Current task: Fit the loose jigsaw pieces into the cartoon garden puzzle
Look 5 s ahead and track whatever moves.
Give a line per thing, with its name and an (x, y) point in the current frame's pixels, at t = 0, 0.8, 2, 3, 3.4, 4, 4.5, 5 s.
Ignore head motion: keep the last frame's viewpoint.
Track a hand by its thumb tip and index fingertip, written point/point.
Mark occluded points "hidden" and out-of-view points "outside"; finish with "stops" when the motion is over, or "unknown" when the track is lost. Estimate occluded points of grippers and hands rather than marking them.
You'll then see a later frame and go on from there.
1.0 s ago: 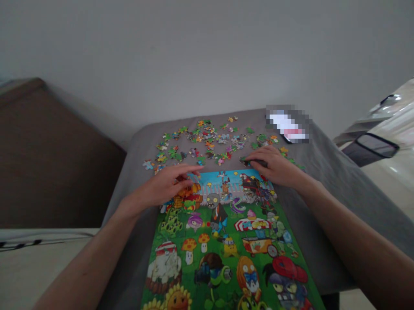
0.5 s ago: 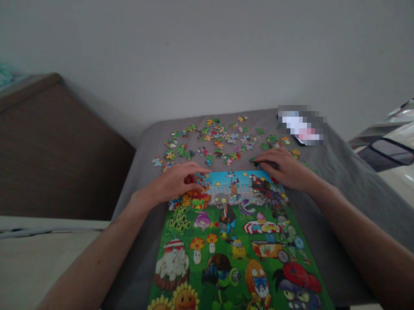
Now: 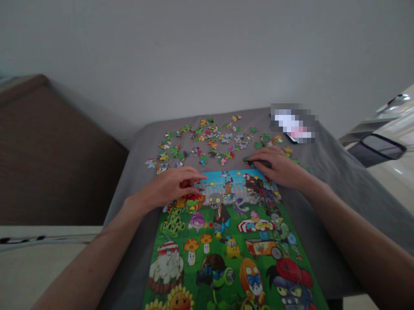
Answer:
left hand: (201, 189)/(207, 181) (220, 198)/(229, 190) (219, 197)/(223, 183) (215, 195)/(221, 174) (213, 191)/(219, 179) (214, 197)/(216, 193) (216, 198)/(221, 191) (216, 196)/(221, 190)
right hand: (254, 162)/(246, 163) (253, 162)/(245, 163) (254, 163)/(246, 163) (250, 170)/(244, 164) (250, 171)/(243, 162) (247, 182)/(240, 161) (250, 169)/(243, 157) (237, 168)/(230, 163)

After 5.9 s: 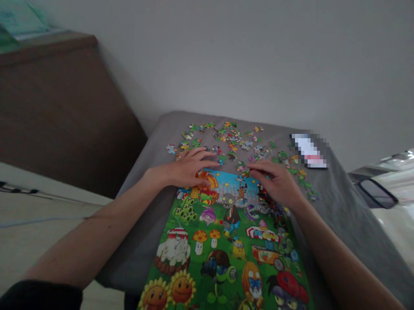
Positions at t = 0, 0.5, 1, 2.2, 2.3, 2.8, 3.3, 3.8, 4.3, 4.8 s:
red and green jigsaw piece: (246, 170) (205, 188) (203, 195) hidden hidden hidden hidden hidden hidden hidden
left hand: (209, 185)/(219, 167) (206, 179)/(214, 163) (206, 180)/(213, 164) (206, 177)/(211, 163) stops
right hand: (250, 172)/(243, 168) (208, 194)/(200, 187) (211, 196)/(199, 196) (208, 203)/(198, 175) (208, 203)/(198, 176) (209, 201)/(201, 172) (206, 202)/(198, 171) (211, 201)/(203, 171) stops

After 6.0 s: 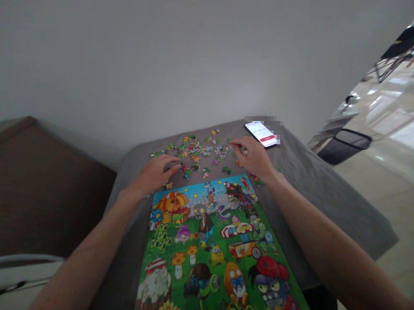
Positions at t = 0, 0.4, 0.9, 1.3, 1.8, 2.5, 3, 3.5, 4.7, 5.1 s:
green and orange jigsaw piece: hidden (196, 155) (182, 196) (178, 208) (179, 214) (178, 221) stops
purple and green jigsaw piece: (217, 160) (217, 160) (217, 160) (217, 160) (217, 160) (217, 160) (217, 160) (217, 160) (215, 164) (182, 233)
left hand: (181, 166)/(181, 162) (199, 160)/(198, 154) (183, 192)/(183, 194) (180, 204)/(178, 206) (182, 205)/(180, 206) (177, 197)/(174, 198) (181, 210)/(172, 204) (177, 201)/(170, 199) (180, 202)/(175, 194) (182, 203)/(176, 196)
right hand: (235, 147)/(227, 146) (236, 148)/(227, 147) (232, 153)/(224, 153) (230, 157)/(222, 156) (229, 158)/(222, 158) (229, 159)/(221, 158) (228, 160)/(221, 160) (229, 157)/(221, 158) (219, 166)/(212, 165) (189, 229)/(187, 238)

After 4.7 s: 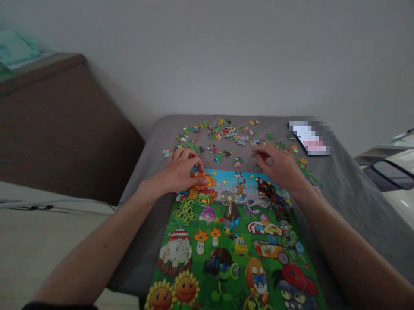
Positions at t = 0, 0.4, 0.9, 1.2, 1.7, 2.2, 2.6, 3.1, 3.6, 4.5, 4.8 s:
purple and green jigsaw piece: (254, 153) (209, 211) (211, 210) (207, 213) stops
right hand: (257, 157)/(249, 154) (217, 210)/(213, 217) (220, 217)/(214, 216) (216, 216)/(211, 222) (217, 216)/(206, 220) (215, 213)/(205, 215) (213, 215)/(206, 212) (214, 208)/(208, 207) (263, 152)/(257, 145) unknown

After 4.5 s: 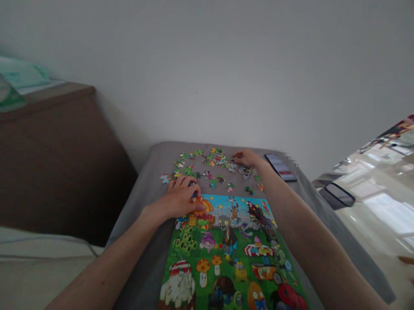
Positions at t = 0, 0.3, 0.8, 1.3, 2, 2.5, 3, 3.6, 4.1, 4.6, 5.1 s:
multicolored jigsaw piece: (237, 160) (238, 161) (205, 259) (213, 227) (220, 225) hidden hidden hidden (223, 220) (214, 226) (213, 239)
left hand: (203, 207)/(197, 199) (204, 208)/(198, 200) (206, 208)/(198, 199) (208, 212)/(204, 196) (215, 263)/(222, 203) (224, 256)/(225, 210) (227, 254)/(228, 213) (226, 256)/(226, 213) (224, 228)/(231, 203) (213, 231)/(220, 228) (206, 246)/(209, 249)

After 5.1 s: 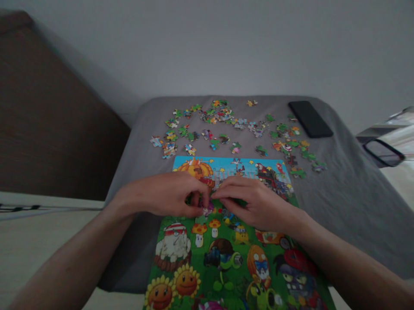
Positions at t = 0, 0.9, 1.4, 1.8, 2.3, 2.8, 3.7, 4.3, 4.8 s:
left hand: (200, 211)/(204, 213) (196, 201)/(190, 200) (201, 204)/(191, 197) (202, 206)/(192, 198) (201, 205)/(191, 197) (202, 203)/(189, 196) (200, 204)/(189, 196) (203, 204)/(189, 197) (204, 198)/(190, 194)
right hand: (222, 200)/(210, 203) (303, 127)/(309, 116) (293, 117)/(315, 107) (291, 116)/(313, 109) (322, 127)/(331, 120) (331, 111)/(317, 115) (357, 101)/(322, 110) (358, 100)/(320, 113) (337, 104)/(322, 106)

